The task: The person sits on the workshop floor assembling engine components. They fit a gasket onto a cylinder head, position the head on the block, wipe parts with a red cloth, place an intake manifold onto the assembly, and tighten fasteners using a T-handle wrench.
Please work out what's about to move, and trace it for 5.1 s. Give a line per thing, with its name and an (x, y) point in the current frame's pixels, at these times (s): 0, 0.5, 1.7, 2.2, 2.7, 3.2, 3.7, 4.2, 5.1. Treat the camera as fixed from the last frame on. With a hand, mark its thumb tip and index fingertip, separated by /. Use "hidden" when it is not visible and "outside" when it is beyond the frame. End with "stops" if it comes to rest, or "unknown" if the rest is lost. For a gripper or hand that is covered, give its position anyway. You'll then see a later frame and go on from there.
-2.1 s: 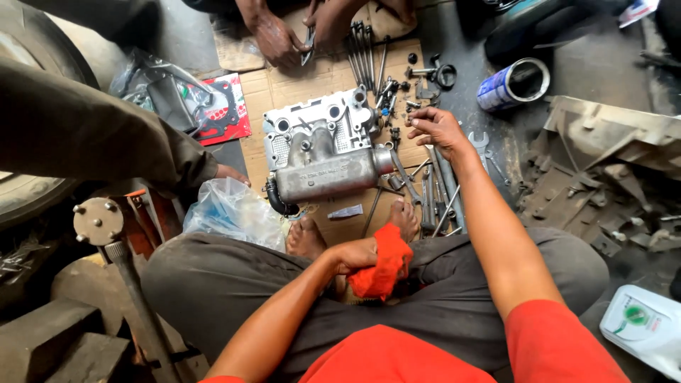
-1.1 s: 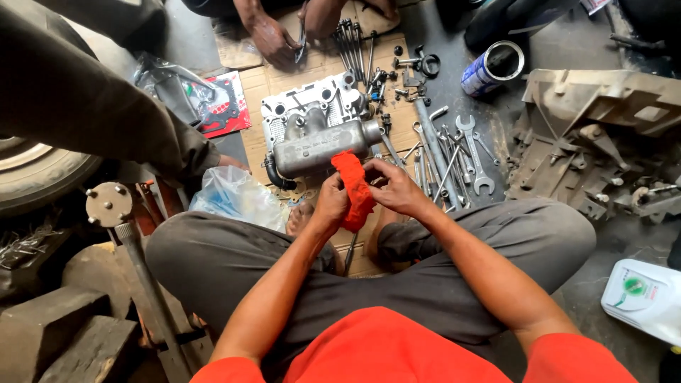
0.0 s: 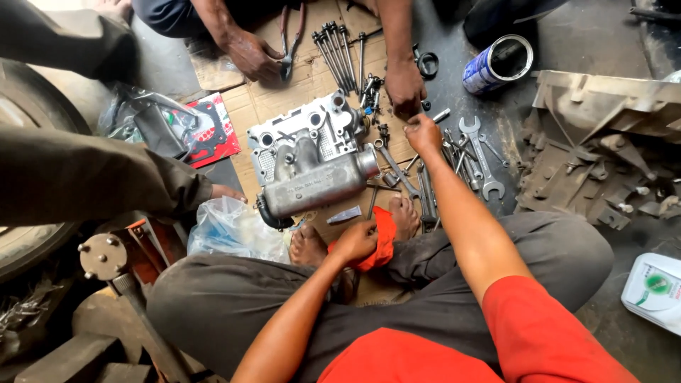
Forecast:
red cloth: (378, 239) (380, 239) (354, 239) (351, 229) (350, 233) (356, 230) (360, 228) (357, 232) (346, 232)
left hand: (381, 231)/(382, 225) (381, 234)/(380, 228) (347, 224)/(364, 203) (354, 220)/(365, 215) (355, 224)/(361, 213) (357, 220)/(359, 212) (360, 220)/(360, 215) (353, 219)/(357, 210) (346, 229)/(342, 215)
right hand: (406, 127)/(411, 122) (413, 118)/(414, 116) (366, 237)/(358, 201) (358, 236)/(336, 208) (363, 219)/(356, 202) (370, 208)/(364, 196) (367, 215)/(358, 210) (363, 215)/(355, 209) (357, 246)/(356, 228)

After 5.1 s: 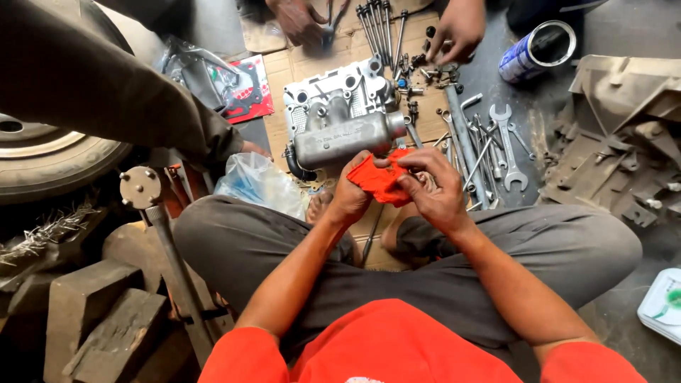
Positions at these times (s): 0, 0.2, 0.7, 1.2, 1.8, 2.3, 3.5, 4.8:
red cloth: (381, 179) (382, 179) (382, 182) (374, 181) (391, 192) (398, 205) (392, 195) (382, 185)
left hand: (382, 175)/(380, 161) (386, 179)/(393, 160) (390, 183)/(378, 183) (383, 177)/(374, 161) (396, 189)/(395, 182) (403, 201)/(406, 196) (396, 191)/(398, 183) (386, 171)/(393, 166)
right hand: (396, 182)/(399, 162) (399, 185)/(402, 173) (401, 186)/(400, 172) (417, 163)/(408, 156) (427, 159)/(424, 157) (431, 102)/(433, 95) (450, 113)/(450, 101) (393, 178)/(390, 164)

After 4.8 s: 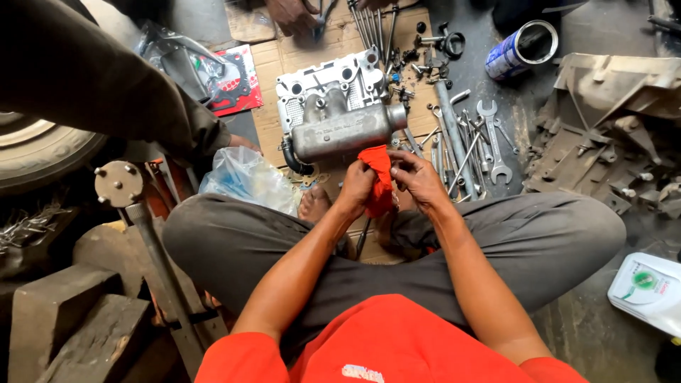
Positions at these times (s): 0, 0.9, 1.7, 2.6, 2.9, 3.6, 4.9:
left hand: (381, 164)/(388, 159) (377, 159)/(383, 164) (370, 160)/(377, 157) (371, 165)/(378, 157) (364, 168)/(366, 172) (373, 163)/(375, 160) (357, 155)/(375, 150)
right hand: (390, 172)/(386, 157) (380, 170)/(380, 145) (379, 174)/(375, 148) (382, 175)/(386, 161) (376, 193)/(377, 165) (382, 188)/(386, 182) (371, 175)/(369, 158)

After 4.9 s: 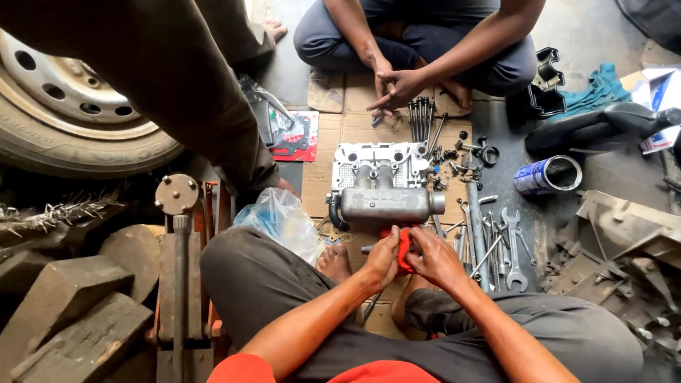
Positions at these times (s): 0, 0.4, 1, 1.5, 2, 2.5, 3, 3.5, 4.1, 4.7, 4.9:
red cloth: (404, 251) (406, 243) (386, 272) (359, 259) (366, 268) stops
small metal nut: hidden hidden (461, 219) (447, 226) (410, 235) (344, 161) (348, 160) (349, 163) (351, 166) (352, 170) (349, 165)
small metal nut: hidden hidden hidden hidden hidden (436, 215) (447, 208) (445, 208) (442, 213) (473, 206) (463, 183)
left hand: (396, 230)/(413, 230) (411, 241)/(416, 241) (420, 278)/(414, 273) (414, 290)/(411, 272) (412, 243)/(405, 232) (347, 167)/(345, 159) (349, 163)/(348, 157) (351, 167)/(350, 160) stops
right hand: (406, 253)/(408, 237) (417, 240)/(419, 234) (468, 220)/(459, 211) (447, 235)/(447, 217) (416, 236)/(417, 235) (442, 215)/(434, 211) (455, 211)/(449, 206) (453, 209)/(447, 206) (450, 216)/(442, 211) (480, 208)/(479, 195) (471, 187)/(466, 181)

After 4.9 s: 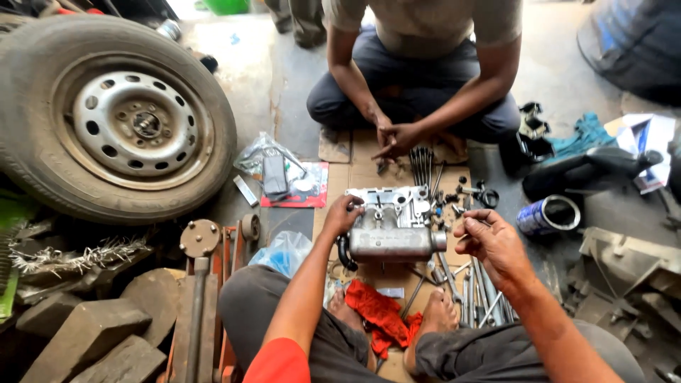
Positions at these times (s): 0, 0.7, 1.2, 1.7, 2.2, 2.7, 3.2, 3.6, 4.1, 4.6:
small metal nut: (465, 218) (404, 208) (402, 203) hidden hidden hidden (400, 198) stops
right hand: (472, 222)/(467, 216) (405, 208)/(405, 202) (402, 208)/(402, 200) (402, 209)/(398, 205) (402, 201)/(403, 201) (407, 203)/(403, 199) (404, 202)/(401, 196) (401, 203)/(399, 198) stops

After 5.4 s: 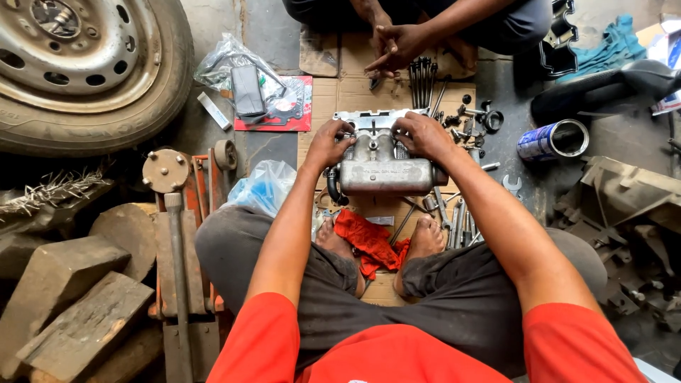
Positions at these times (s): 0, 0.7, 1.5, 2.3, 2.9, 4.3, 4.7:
left hand: (354, 140)/(351, 131) (348, 141)/(351, 131) (354, 145)/(353, 137) (357, 148)/(356, 141) (360, 151)/(358, 145) (359, 146)/(361, 141) (349, 143)/(349, 137)
right hand: (396, 138)/(396, 128) (395, 139)/(403, 128) (394, 143)/(401, 129) (397, 147)/(398, 140) (391, 142)/(406, 149) (391, 142)/(401, 144) (382, 139)/(396, 138)

